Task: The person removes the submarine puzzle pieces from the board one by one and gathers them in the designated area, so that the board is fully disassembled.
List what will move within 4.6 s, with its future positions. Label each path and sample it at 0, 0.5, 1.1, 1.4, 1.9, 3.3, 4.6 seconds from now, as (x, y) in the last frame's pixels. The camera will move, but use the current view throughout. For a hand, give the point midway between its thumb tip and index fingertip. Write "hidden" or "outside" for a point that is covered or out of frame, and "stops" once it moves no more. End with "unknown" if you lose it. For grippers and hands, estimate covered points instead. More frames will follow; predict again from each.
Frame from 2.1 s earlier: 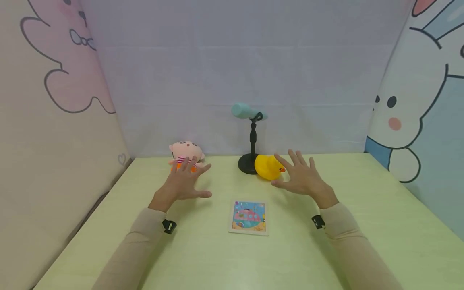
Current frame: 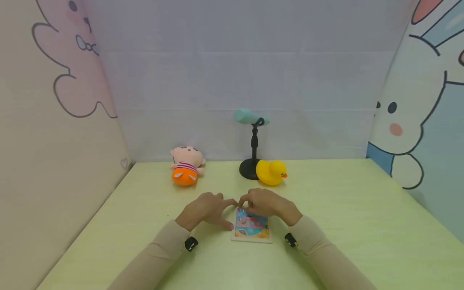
blue and purple corner puzzle piece: (241, 213) (241, 213) (241, 213) (241, 213) (241, 213) (241, 211) (250, 207)
right hand: (242, 209) (241, 214) (239, 216) (238, 216) (238, 215) (239, 210) (251, 202)

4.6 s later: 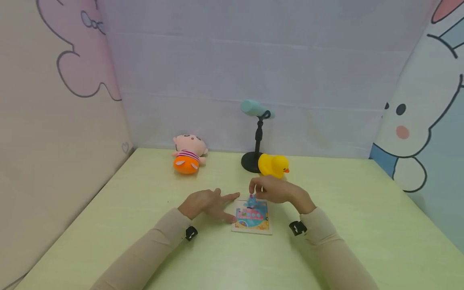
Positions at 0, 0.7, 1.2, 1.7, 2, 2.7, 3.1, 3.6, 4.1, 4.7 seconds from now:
blue and purple corner puzzle piece: (252, 201) (272, 203) (277, 203) (279, 204) stops
right hand: (253, 196) (270, 197) (275, 199) (277, 199) (278, 200) (268, 199) (260, 203) (250, 207) (248, 207) (246, 206)

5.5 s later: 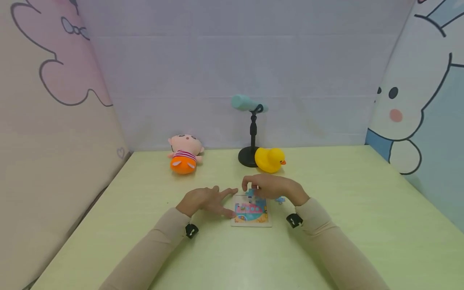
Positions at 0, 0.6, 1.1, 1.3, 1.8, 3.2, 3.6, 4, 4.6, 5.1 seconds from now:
blue edge puzzle piece with periscope: (251, 194) (266, 187) (278, 186) (284, 188) (294, 192) (296, 197) stops
right hand: (249, 193) (265, 187) (277, 185) (281, 186) (290, 191) (292, 187) (280, 185) (271, 189) (260, 200) (259, 205)

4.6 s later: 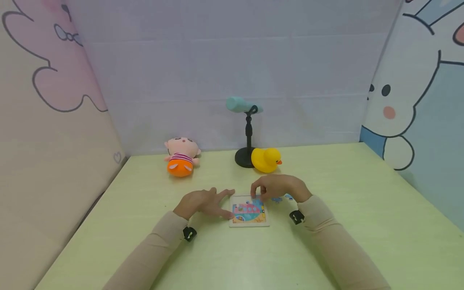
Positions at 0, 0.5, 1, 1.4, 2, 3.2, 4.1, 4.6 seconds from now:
light blue corner puzzle piece: (257, 201) (257, 201) (256, 201) (258, 200) (260, 198) (279, 189) (297, 190) (304, 193)
right hand: (256, 200) (255, 205) (255, 203) (255, 201) (256, 200) (277, 183) (296, 186) (303, 189)

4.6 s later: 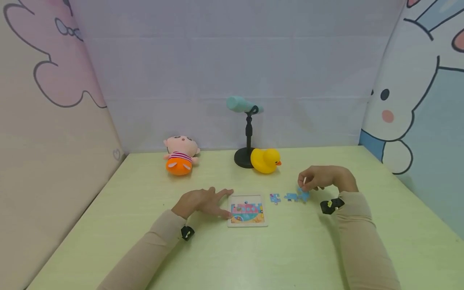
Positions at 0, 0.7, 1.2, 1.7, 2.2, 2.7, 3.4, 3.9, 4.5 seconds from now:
right hand: (302, 190) (306, 194) (298, 188) (285, 185) (274, 186) (263, 187) (251, 195) (244, 205) (232, 208)

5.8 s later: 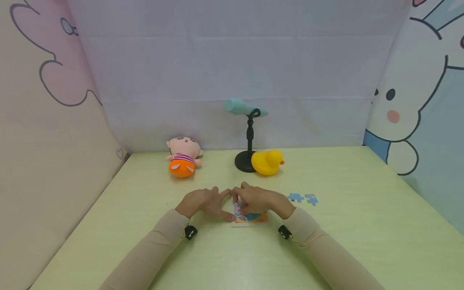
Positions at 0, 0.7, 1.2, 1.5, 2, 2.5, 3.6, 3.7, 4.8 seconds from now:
pink and blue edge puzzle piece: (238, 207) (240, 206) (241, 205) (246, 202) (256, 200) (267, 199) (282, 210) stops
right hand: (236, 209) (238, 206) (240, 205) (246, 203) (257, 197) (268, 196) (280, 207) (280, 207) (278, 204)

